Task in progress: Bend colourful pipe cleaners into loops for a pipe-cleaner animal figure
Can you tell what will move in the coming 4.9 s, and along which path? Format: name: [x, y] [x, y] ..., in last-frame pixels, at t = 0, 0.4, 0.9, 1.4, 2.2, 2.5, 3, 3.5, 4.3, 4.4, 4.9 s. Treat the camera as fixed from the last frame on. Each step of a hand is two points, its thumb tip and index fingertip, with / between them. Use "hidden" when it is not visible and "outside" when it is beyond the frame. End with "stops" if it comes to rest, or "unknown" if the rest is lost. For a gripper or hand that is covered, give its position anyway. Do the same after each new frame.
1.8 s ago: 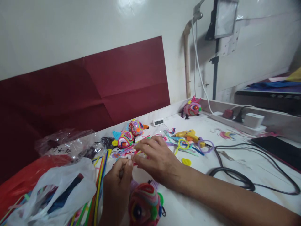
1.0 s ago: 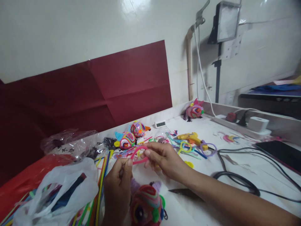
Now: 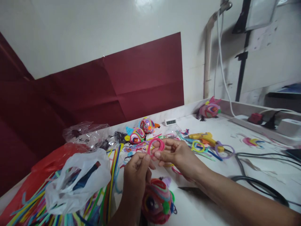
bright pink pipe cleaner loop: [156, 148] [155, 147] [157, 148] [154, 146] [161, 162] [162, 161] [150, 151] [136, 143] [140, 153] [139, 154] [138, 156]
left hand: [150, 154]/[150, 164] [150, 156]/[151, 165] [151, 158]/[153, 166] [149, 155]/[148, 166] [152, 159]/[151, 172] [151, 158]/[151, 169] [139, 154]/[141, 163] [128, 148]/[129, 157] [133, 155]/[133, 162] [132, 156]/[132, 163] [131, 157]/[132, 163]
right hand: [154, 156]/[155, 147] [152, 152]/[154, 155] [153, 152]/[157, 157] [152, 154]/[152, 155] [160, 167]/[150, 159] [158, 166]/[150, 158] [152, 165]/[143, 144] [166, 152]/[163, 151] [169, 121]/[169, 124] [167, 123]/[167, 126] [157, 139]/[157, 140]

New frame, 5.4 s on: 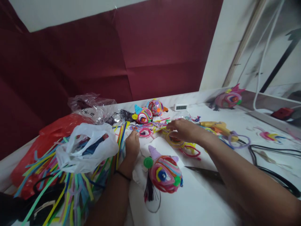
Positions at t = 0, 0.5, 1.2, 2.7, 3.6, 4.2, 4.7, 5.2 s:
bright pink pipe cleaner loop: [145, 132] [140, 130] [138, 129] [139, 129] [140, 128] [142, 128] [144, 128] [145, 130]
left hand: [137, 134]/[139, 137] [133, 133]/[136, 135] [130, 133]/[133, 137] [132, 132]/[134, 136] [134, 132]/[135, 135] unknown
right hand: [173, 133]/[168, 132] [149, 131]/[149, 127] [152, 130]/[153, 127] [166, 127]/[160, 120] [251, 101]/[254, 98] outside outside [264, 121]/[258, 125]

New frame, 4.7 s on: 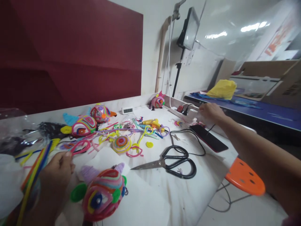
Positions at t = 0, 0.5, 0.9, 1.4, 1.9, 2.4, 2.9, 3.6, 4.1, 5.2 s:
bright pink pipe cleaner loop: [81, 147] [83, 148] [82, 149] [82, 149] [82, 149] [82, 149] [82, 141] [97, 141] [114, 137] [98, 168]
yellow pipe cleaner: [147, 132] [147, 132] [144, 131] [148, 133] [151, 132] [145, 133] [144, 148] stops
left hand: [69, 155]/[71, 161] [72, 155]/[71, 162] [70, 155]/[72, 162] [71, 155]/[71, 164] [71, 155]/[72, 165] [71, 155]/[72, 163] [68, 147]/[72, 154] [87, 143]/[90, 150] [58, 135]/[60, 140] [63, 162]/[60, 161]
right hand: [198, 111]/[199, 111] [172, 117]/[170, 120] [151, 138]/[146, 134] [155, 135]/[153, 138] [157, 135]/[157, 136] [154, 133]/[152, 134] [143, 138]/[140, 136] [104, 136]/[107, 140] [119, 137]/[125, 141] [124, 157]/[115, 142]

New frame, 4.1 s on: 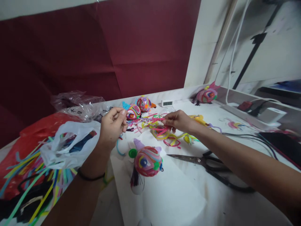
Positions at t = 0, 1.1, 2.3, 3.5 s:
bright pink pipe cleaner loop: [159, 121] [145, 141] stops
yellow striped pipe-cleaner ball: [161, 132] [159, 131] [159, 116] [143, 122]
left hand: [127, 112]/[127, 115] [126, 130]/[124, 129] [127, 133]/[126, 131] [136, 122]/[137, 114]
right hand: [161, 122]/[165, 127] [162, 140]/[154, 127] [159, 124]/[156, 109] [139, 130]/[141, 113]

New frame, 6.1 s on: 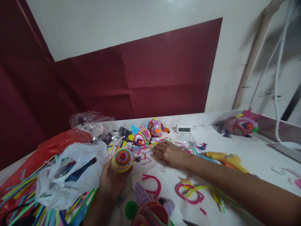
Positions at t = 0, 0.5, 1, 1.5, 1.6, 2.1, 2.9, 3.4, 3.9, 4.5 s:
yellow striped pipe-cleaner ball: [122, 159] [123, 160] [123, 160] [124, 160] [124, 161] [124, 160] [124, 161] [128, 162] [129, 163] [133, 164]
striped animal figure with blue ear: [142, 137] [142, 137] [142, 137] [142, 137] [142, 137] [139, 135] [137, 133] [137, 138] stops
left hand: [114, 160]/[122, 150] [115, 159]/[121, 150] [115, 159]/[120, 149] [115, 161]/[119, 151] [114, 161]/[119, 152] [114, 161]/[118, 153] [115, 161]/[121, 154] [117, 160]/[123, 155] [119, 161]/[124, 155] [124, 161]/[129, 155]

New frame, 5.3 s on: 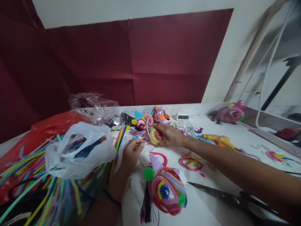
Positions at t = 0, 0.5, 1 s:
left hand: [144, 144]/[145, 143] [150, 156]/[154, 154] [151, 156]/[152, 157]
right hand: [158, 144]/[152, 127] [156, 145]/[149, 128] [186, 205]/[162, 162]

